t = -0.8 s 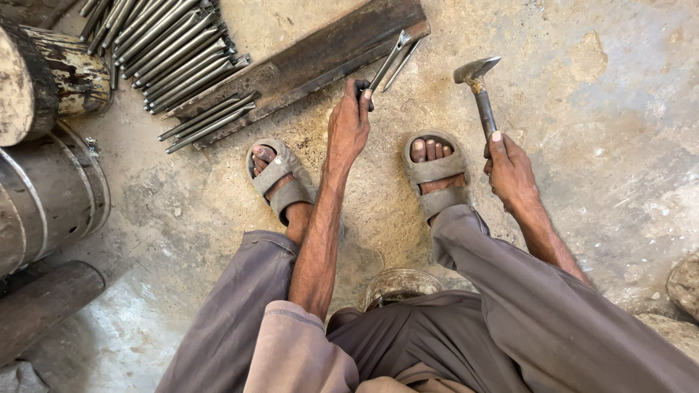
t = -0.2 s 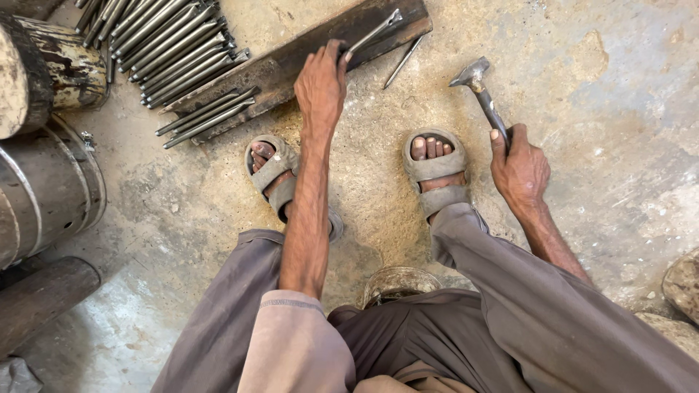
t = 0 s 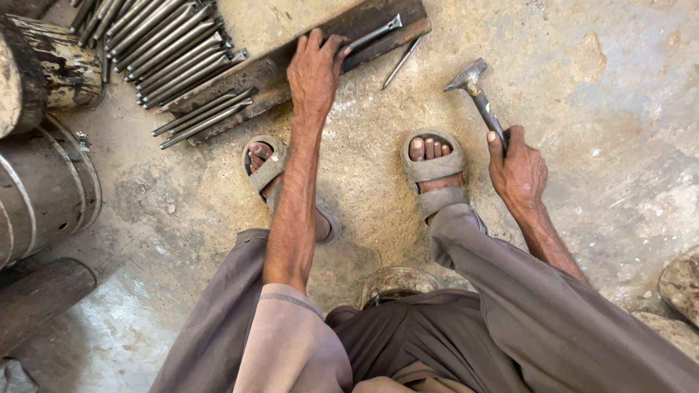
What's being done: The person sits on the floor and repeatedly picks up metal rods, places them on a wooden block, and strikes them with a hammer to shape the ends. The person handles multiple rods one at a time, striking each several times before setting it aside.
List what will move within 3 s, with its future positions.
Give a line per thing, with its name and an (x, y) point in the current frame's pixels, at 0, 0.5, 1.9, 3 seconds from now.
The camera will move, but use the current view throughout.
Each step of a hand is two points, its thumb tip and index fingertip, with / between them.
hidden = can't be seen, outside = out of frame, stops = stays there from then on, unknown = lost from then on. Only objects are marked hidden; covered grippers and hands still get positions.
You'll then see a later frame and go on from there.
metal hammer: (484, 106) (483, 108) (483, 110) (444, 46)
steel rod with flared end: (360, 42) (355, 46) (335, 59) (335, 59)
thin pointed metal punch: (401, 62) (401, 62) (380, 18) hidden
left hand: (347, 52)/(341, 40) (334, 51)/(342, 38) (383, 26)/outside (380, 20)/outside
right hand: (490, 135)/(507, 140) (490, 137)/(506, 144) (489, 138)/(505, 145) (463, 73)/(462, 85)

